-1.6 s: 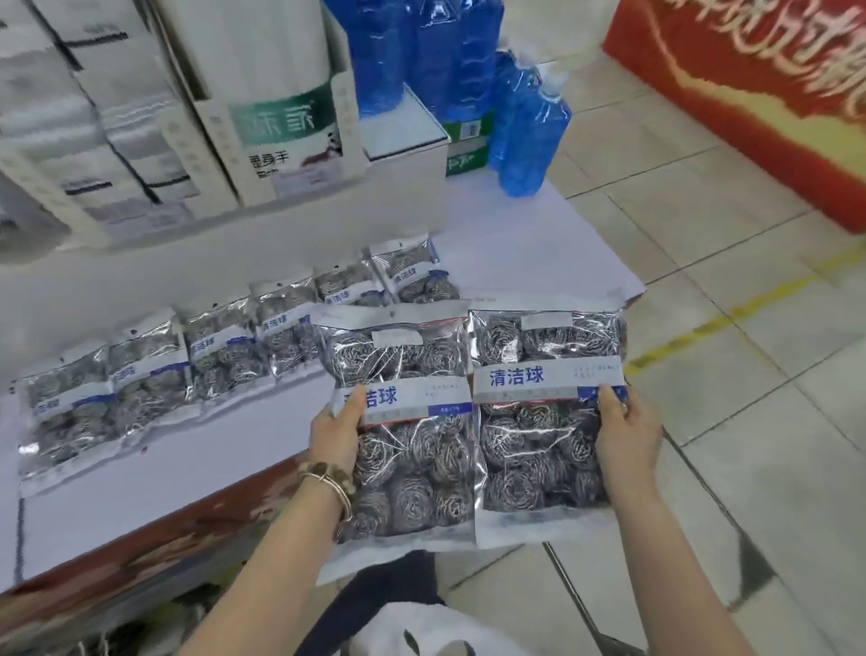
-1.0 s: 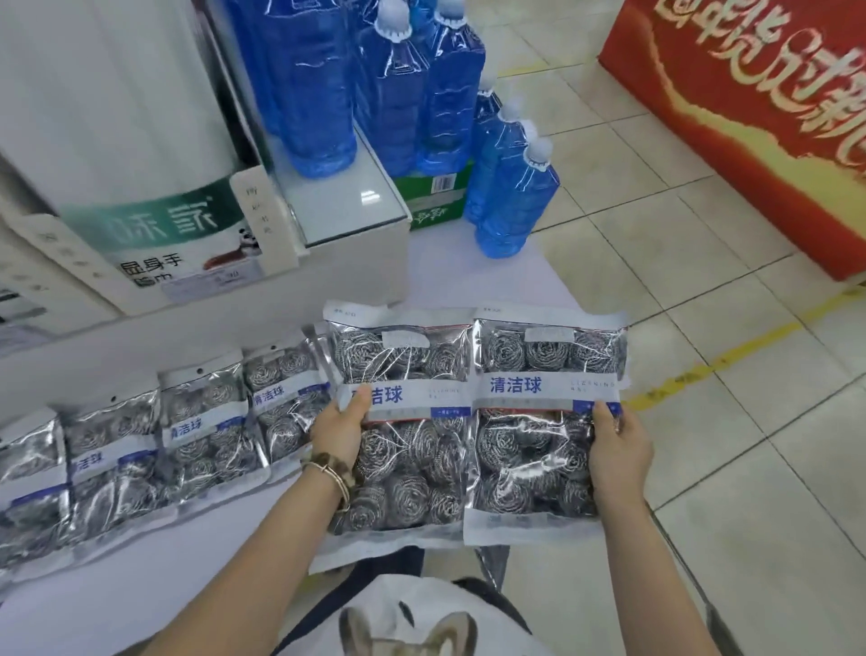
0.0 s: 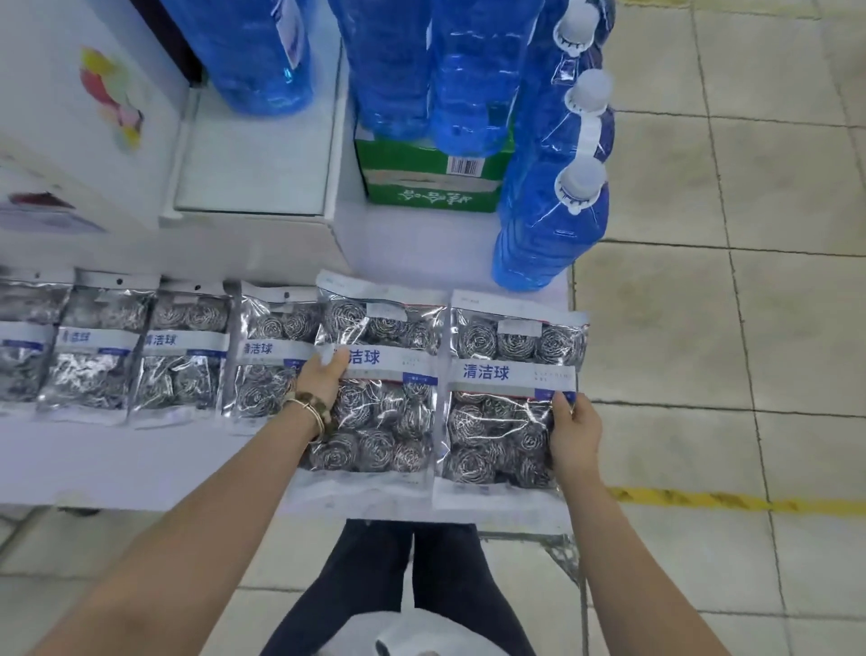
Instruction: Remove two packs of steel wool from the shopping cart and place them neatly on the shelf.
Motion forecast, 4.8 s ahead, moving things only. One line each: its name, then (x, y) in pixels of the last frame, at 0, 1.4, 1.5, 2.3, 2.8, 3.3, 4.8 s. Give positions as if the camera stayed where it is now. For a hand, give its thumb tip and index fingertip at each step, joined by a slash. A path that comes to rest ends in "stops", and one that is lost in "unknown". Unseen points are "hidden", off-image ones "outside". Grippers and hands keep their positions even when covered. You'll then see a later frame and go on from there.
large steel wool pack: (511, 403) (500, 383) (500, 385) (489, 418) hidden hidden hidden
left hand: (348, 343)/(351, 370) (424, 429)/(408, 357) (425, 430)/(408, 357) (274, 475)/(257, 451) outside outside outside
right hand: (559, 395)/(548, 396) (451, 425)/(486, 370) (452, 428)/(485, 370) (342, 447)/(338, 400) outside outside outside

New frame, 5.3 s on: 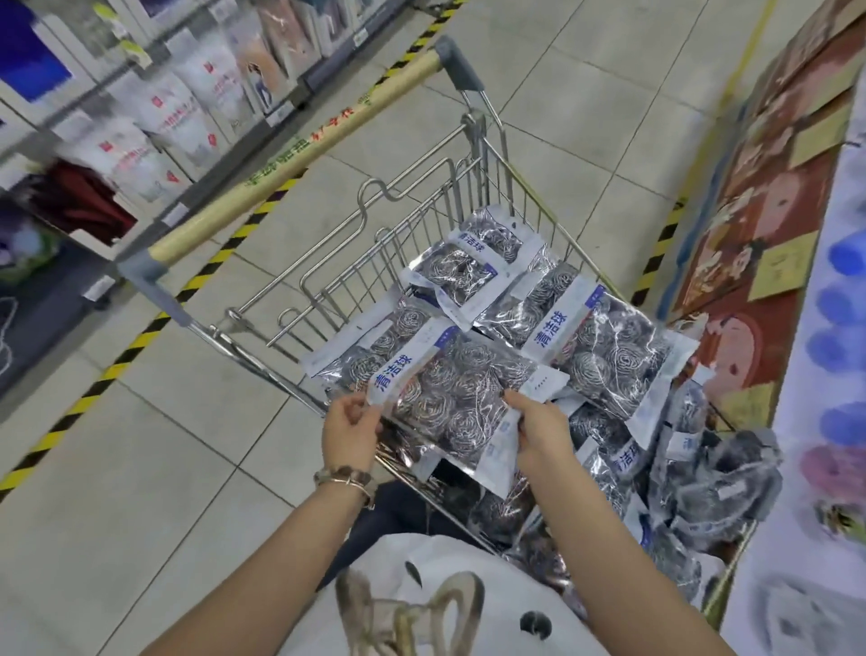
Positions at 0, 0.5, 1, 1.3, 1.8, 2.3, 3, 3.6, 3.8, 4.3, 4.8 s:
large steel wool pack: (433, 385) (452, 400) (447, 407) (457, 398) (452, 395) (450, 400) (460, 344) (478, 369) (492, 402) (563, 622) outside
large steel wool pack: (585, 338) (585, 338) (568, 334) (564, 349) (564, 366) (563, 369) (596, 319) (621, 446) (630, 513) outside outside
left hand: (379, 400)/(368, 395) (425, 375)/(391, 408) (431, 386)/(375, 390) (443, 382)/(398, 381) (441, 366)/(392, 366) (439, 367)/(399, 364) (450, 299)/(406, 285) (484, 317)/(473, 322) (509, 346)/(494, 345) (610, 577)/(592, 547) outside
right hand: (497, 396)/(514, 400) (529, 431)/(538, 433) (585, 315)/(602, 298) (560, 327)/(589, 322) (568, 338)/(605, 329) (561, 351)/(606, 344) (613, 292)/(643, 320) (675, 451)/(662, 489) (694, 545)/(664, 569) outside outside

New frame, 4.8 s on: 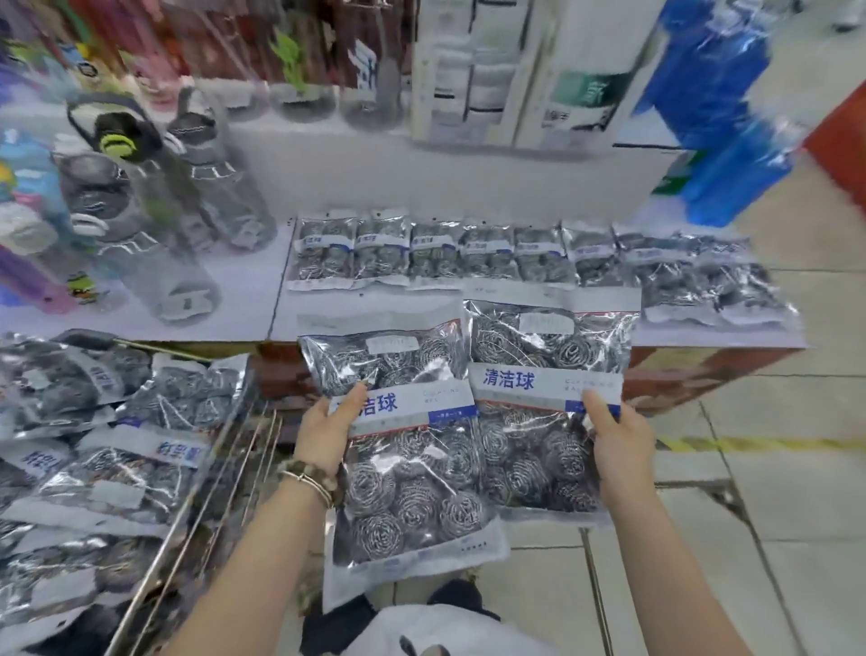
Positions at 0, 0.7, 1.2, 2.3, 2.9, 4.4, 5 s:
large steel wool pack: (403, 446) (592, 342) (622, 238) (715, 133) (695, 141) (715, 95) (698, 109)
large steel wool pack: (548, 403) (766, 349) (784, 247) (831, 192) (801, 219) (770, 117) (724, 138)
left hand: (363, 383)/(358, 402) (595, 307)/(576, 318) (624, 200)/(609, 210) (724, 112)/(720, 110) (705, 119)/(688, 118) (730, 113)/(694, 100) (691, 126)/(664, 108)
right hand: (588, 387)/(586, 422) (778, 366)/(761, 378) (810, 266)/(790, 285) (829, 213)/(825, 222) (798, 241)/(792, 253) (753, 157)/(751, 164) (709, 169)/(724, 178)

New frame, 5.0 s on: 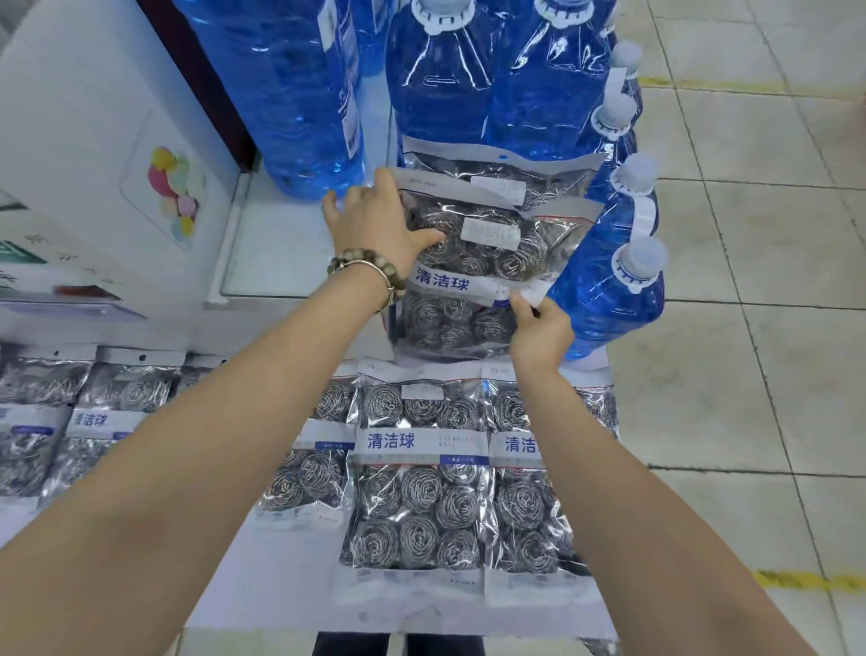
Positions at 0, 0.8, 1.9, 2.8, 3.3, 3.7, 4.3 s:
large steel wool pack: (480, 277) (477, 271) (459, 313) hidden hidden hidden hidden
left hand: (446, 225)/(394, 184) (434, 221)/(384, 178) (213, 550)/(203, 520) outside outside outside outside
right hand: (518, 292)/(528, 323) (478, 341)/(509, 293) (372, 490)/(362, 442) outside outside outside outside

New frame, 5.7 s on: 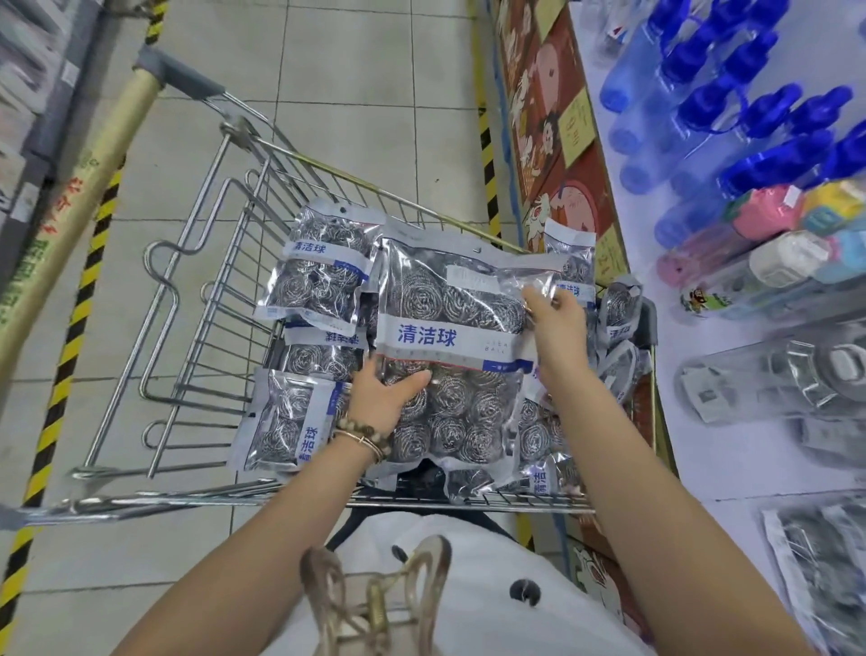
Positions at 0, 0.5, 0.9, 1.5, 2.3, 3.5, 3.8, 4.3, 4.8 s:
large steel wool pack: (453, 358) (431, 333) (427, 336) (403, 336) (470, 376) outside outside outside outside
small steel wool pack: (571, 271) (566, 287) (520, 307) (517, 325) (611, 496) outside outside outside outside
left hand: (443, 368)/(400, 347) (422, 342)/(391, 334) (421, 341)/(383, 331) (395, 341)/(357, 335) (455, 359)/(421, 338) outside outside outside outside
right hand: (528, 285)/(546, 287) (562, 296)/(579, 277) (528, 297)/(540, 291) (519, 314)/(540, 314) (615, 497)/(647, 518) outside outside outside outside

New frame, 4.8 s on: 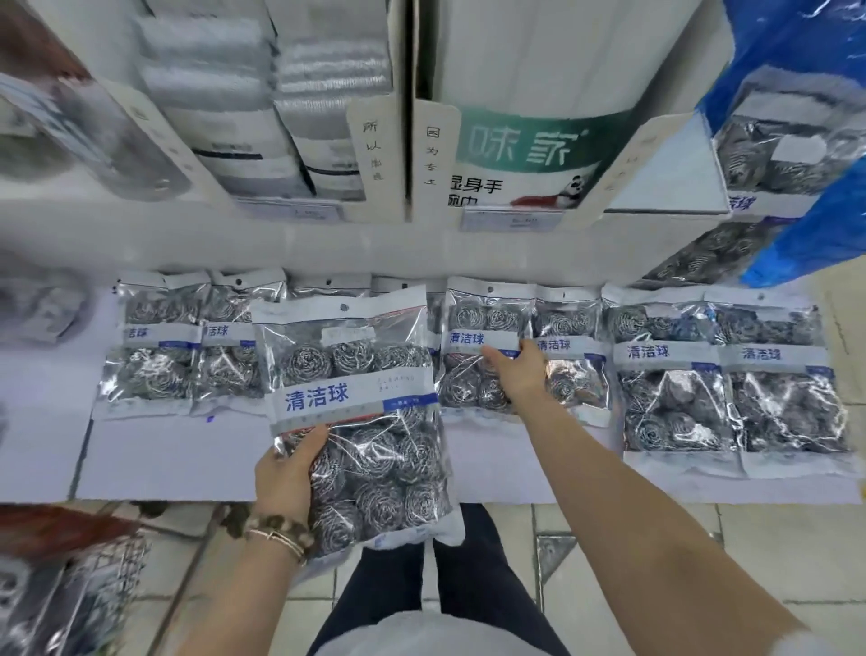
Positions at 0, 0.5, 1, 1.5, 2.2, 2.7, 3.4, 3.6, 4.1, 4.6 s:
large steel wool pack: (359, 422) (414, 409) (581, 411) (678, 384) (675, 371) (666, 371) (683, 366) (683, 367) (683, 367) hidden
small steel wool pack: (486, 349) (506, 346) (432, 351) stops
left hand: (328, 420)/(317, 419) (389, 405)/(378, 395) (564, 408)/(537, 379) (689, 385)/(630, 362) (749, 415)/(711, 352) (738, 435)/(702, 356) (707, 392)/(679, 362) (611, 419)/(592, 395) outside/(243, 655) outside
right hand: (480, 349)/(500, 349) (502, 353)/(521, 349) (641, 436)/(640, 439) (750, 384)/(756, 385) (759, 405)/(785, 368) (736, 405)/(753, 370) (742, 377)/(734, 357) (650, 401)/(636, 370) (338, 582)/(320, 549) outside/(96, 651)

